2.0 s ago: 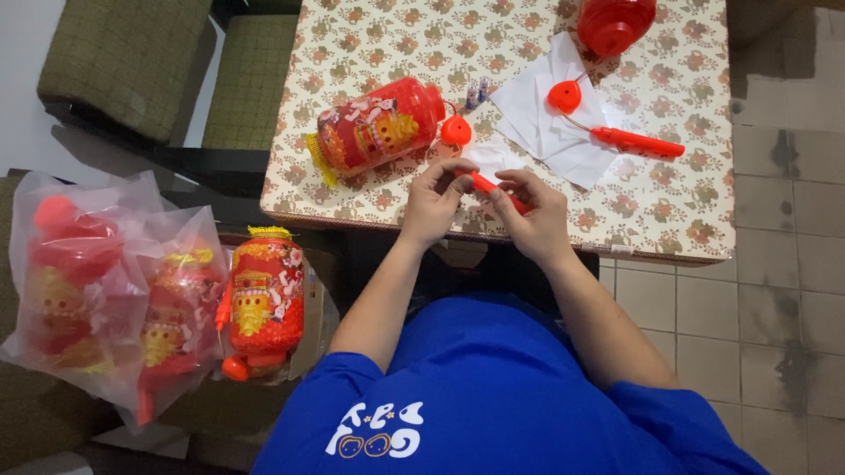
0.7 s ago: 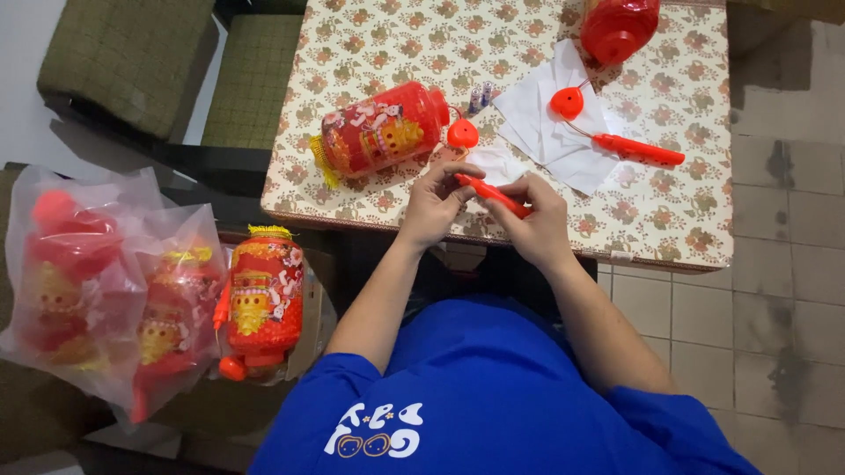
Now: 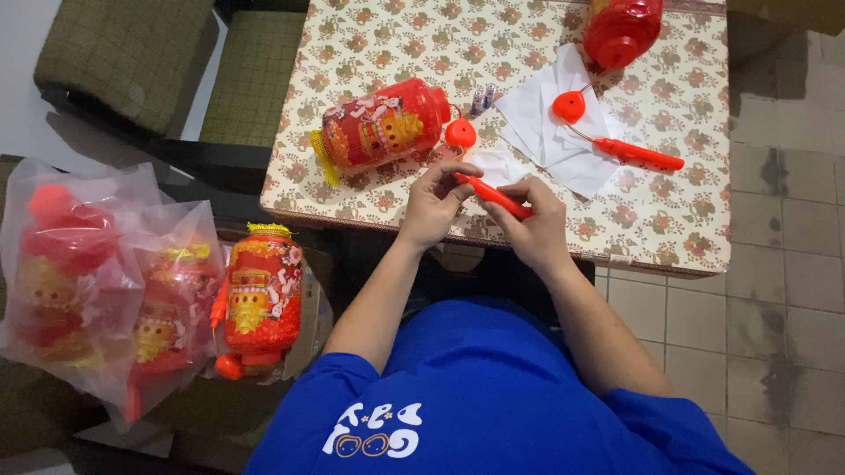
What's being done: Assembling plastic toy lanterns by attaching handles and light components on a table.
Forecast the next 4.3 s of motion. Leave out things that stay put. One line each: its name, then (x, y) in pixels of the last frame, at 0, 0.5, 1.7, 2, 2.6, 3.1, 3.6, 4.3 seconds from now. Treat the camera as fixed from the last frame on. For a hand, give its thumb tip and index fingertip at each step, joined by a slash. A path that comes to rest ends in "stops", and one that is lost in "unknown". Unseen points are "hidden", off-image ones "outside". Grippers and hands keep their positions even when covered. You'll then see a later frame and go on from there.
red plastic lantern handle: (494, 197) (493, 196) (494, 197) (494, 198) (490, 198) (487, 198) (466, 207) (480, 208)
white tissue: (495, 166) (495, 166) (495, 166) (495, 166) (495, 166) (495, 166) (495, 166) (515, 152)
left hand: (477, 183)/(477, 167) (478, 185)/(474, 169) (478, 184)/(472, 170) (478, 183)/(472, 170) (477, 182)/(469, 167) (476, 187)/(469, 169) (442, 163)/(446, 153) (461, 173)/(465, 166)
right hand: (485, 202)/(502, 190) (490, 197)/(495, 193) (489, 199)/(495, 194) (484, 204)/(497, 191) (483, 206)/(492, 194) (488, 203)/(486, 200) (527, 174)/(516, 170) (532, 156)/(523, 159)

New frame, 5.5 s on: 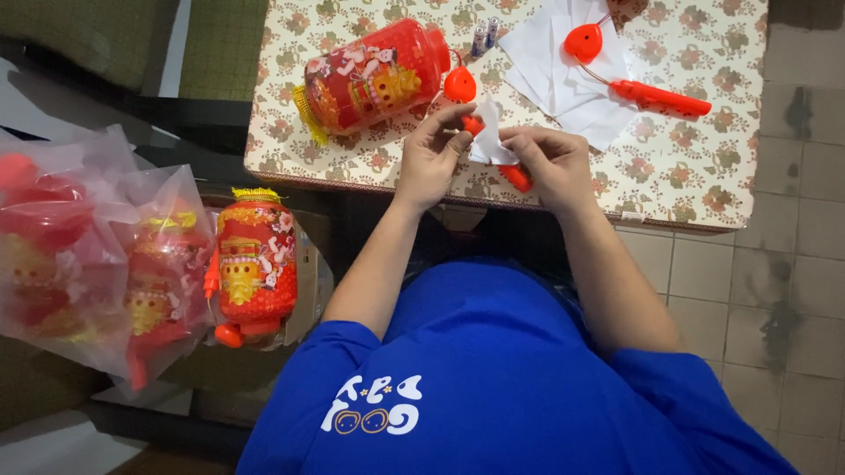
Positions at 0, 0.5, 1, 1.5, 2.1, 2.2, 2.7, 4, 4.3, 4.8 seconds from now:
red plastic lantern handle: (498, 153) (499, 160) (499, 155) (498, 150) (505, 154) (503, 152) (494, 152) (445, 188) (456, 163) (458, 190)
white tissue: (490, 137) (495, 144) (492, 144) (497, 147) (501, 148) (499, 146) (521, 168) (467, 140) (476, 137) (472, 149)
left hand: (475, 133)/(475, 105) (480, 140)/(480, 118) (479, 139)/(478, 119) (477, 135)/(476, 111) (485, 145)/(489, 123) (480, 140)/(484, 120) (463, 123)/(466, 112) (455, 139)/(453, 147) (451, 181)/(451, 163) (447, 190)/(459, 203)
right hand: (511, 136)/(503, 140) (489, 156)/(492, 135) (487, 158)/(493, 143) (487, 161)/(492, 149) (496, 162)/(501, 151) (496, 160)/(501, 149) (521, 180)/(526, 168) (463, 145)/(462, 162) (479, 134)/(462, 159) (486, 139)/(453, 143)

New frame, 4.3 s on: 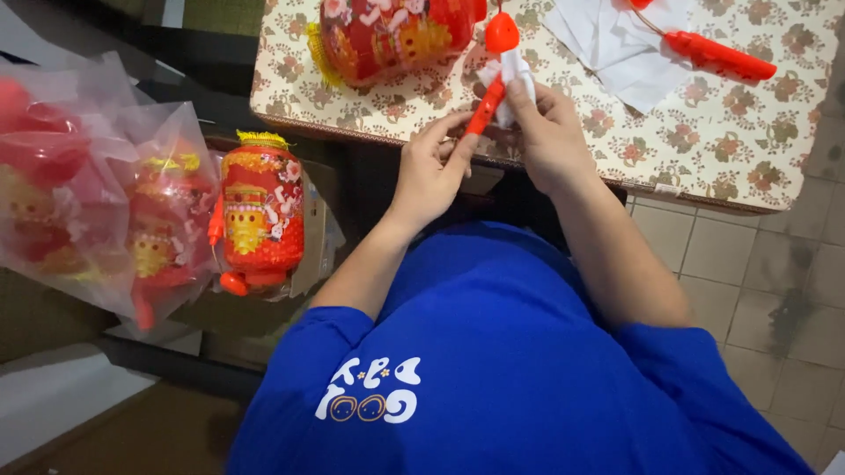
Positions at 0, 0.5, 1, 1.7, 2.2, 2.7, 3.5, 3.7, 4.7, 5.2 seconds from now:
red toy lantern with yellow tassel: (396, 32) (396, 32) (396, 32) (396, 32) (396, 32) (396, 32) (396, 32) (396, 32) (396, 32) outside
red plastic lantern handle: (482, 115) (481, 146) (491, 150) (485, 136) (481, 128) (486, 131) (490, 123) (490, 124) (468, 110) (461, 126)
white tissue: (511, 82) (505, 96) (511, 88) (490, 116) (486, 124) (492, 125) (503, 118) (500, 119) (560, 32) (472, 17)
left hand: (474, 135)/(476, 115) (469, 145)/(481, 160) (487, 162)/(489, 155) (488, 149)/(480, 140) (482, 147)/(475, 143) (484, 151)/(479, 147) (487, 161)/(477, 141) (489, 163)/(479, 142) (450, 127)/(453, 102) (420, 45)/outside
right hand: (511, 81)/(489, 110) (520, 87)/(481, 90) (530, 76)/(491, 94) (491, 106)/(474, 130) (479, 125)/(477, 147) (485, 118)/(474, 141) (497, 98)/(481, 131) (496, 108)/(490, 143) (566, 26)/(553, 36) (471, 38)/(461, 8)

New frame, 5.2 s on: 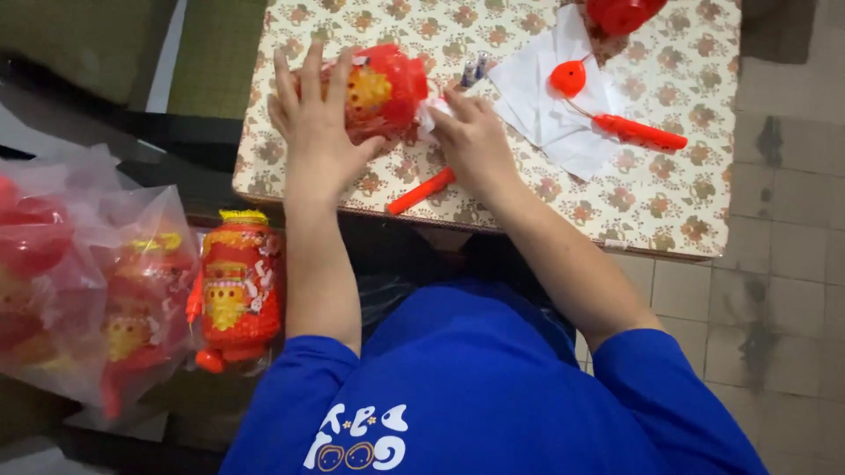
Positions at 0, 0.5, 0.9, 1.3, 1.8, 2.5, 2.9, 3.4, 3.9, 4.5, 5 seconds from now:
red toy lantern with yellow tassel: (364, 92) (369, 115) (403, 183) (416, 197) (432, 221) (403, 275) (405, 301) (396, 285) (389, 314) (372, 321) (340, 261)
white tissue: (430, 116) (438, 117) (457, 120) (444, 108) (450, 128) (469, 191) (467, 222) (453, 204) (439, 212) (441, 194) (415, 272)
left hand: (388, 140)/(347, 49) (365, 157)/(334, 79) (396, 219)/(358, 135) (426, 214)/(375, 150) (432, 230)/(394, 171) (415, 304)/(423, 208) (421, 323)/(436, 244) (434, 315)/(401, 210) (403, 326)/(434, 246) (399, 304)/(410, 224) (376, 267)/(369, 191)
right hand: (431, 132)/(421, 110) (451, 130)/(438, 109) (461, 136)/(455, 122) (456, 154)/(450, 121) (451, 184)/(458, 137) (464, 279)/(472, 200) (465, 299)/(472, 222) (427, 301)/(457, 207) (433, 332)/(427, 211) (452, 273)/(441, 187) (413, 333)/(405, 286)

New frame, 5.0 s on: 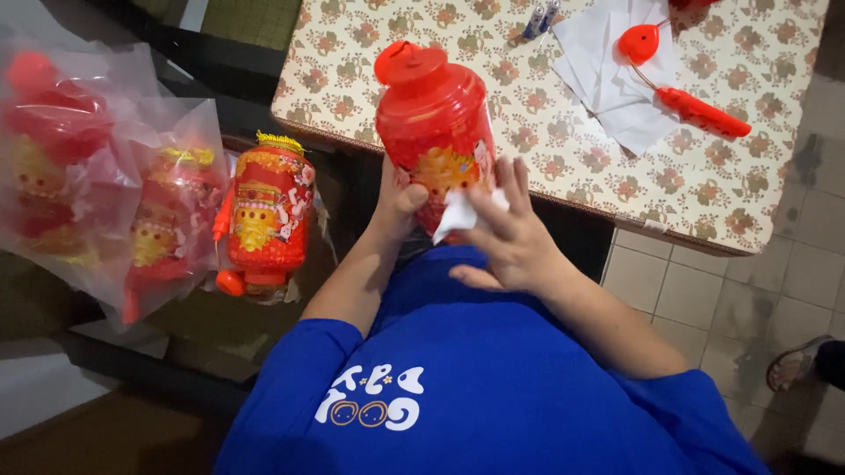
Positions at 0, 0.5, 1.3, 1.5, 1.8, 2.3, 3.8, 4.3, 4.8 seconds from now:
red toy lantern with yellow tassel: (437, 145) (460, 164) (446, 159) (441, 158) (463, 170) (455, 164) (476, 180) (466, 166) (490, 197)
white tissue: (459, 212) (502, 145) (486, 147) (471, 184) (513, 131) (503, 164) hidden hidden hidden
left hand: (431, 192)/(434, 113) (429, 181)/(432, 111) (428, 192)/(418, 106) (426, 190)/(421, 109) (390, 200)/(396, 136) (427, 188)/(443, 117) (468, 237)/(433, 117) (483, 225)/(419, 106) (476, 251)/(460, 126)
right hand: (447, 274)/(448, 225) (465, 253)/(502, 154) (474, 236)/(481, 153) (472, 264)/(462, 196) (493, 223)/(502, 127) (485, 241)/(500, 140) (470, 249)/(492, 144) (463, 228)/(512, 125) (491, 246)/(497, 121)

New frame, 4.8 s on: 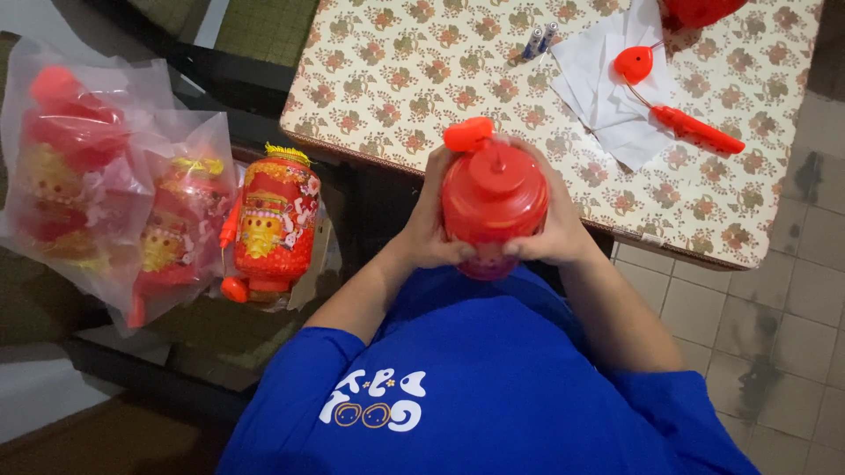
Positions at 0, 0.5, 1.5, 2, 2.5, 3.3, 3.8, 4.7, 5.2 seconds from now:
red toy lantern with yellow tassel: (492, 208) (508, 171) (525, 188) (516, 180) (490, 189) (476, 162) (465, 162) (472, 125) (468, 123)
white tissue: hidden hidden (544, 101) hidden hidden hidden hidden hidden (533, 127)
left hand: (478, 261)/(464, 141) (490, 253)/(448, 161) (498, 269)/(480, 149) (504, 255)/(467, 138) (503, 229)/(451, 118) (465, 204)/(425, 91) (468, 214)/(449, 126) (463, 183)/(431, 98) (489, 181)/(469, 109)
right hand: (493, 256)/(499, 136) (512, 193)/(520, 122) (521, 166)/(532, 104) (515, 214)/(518, 142) (480, 240)/(488, 153) (520, 220)/(487, 151) (517, 207)/(482, 164) (484, 200)/(549, 124) (514, 186)/(545, 129)

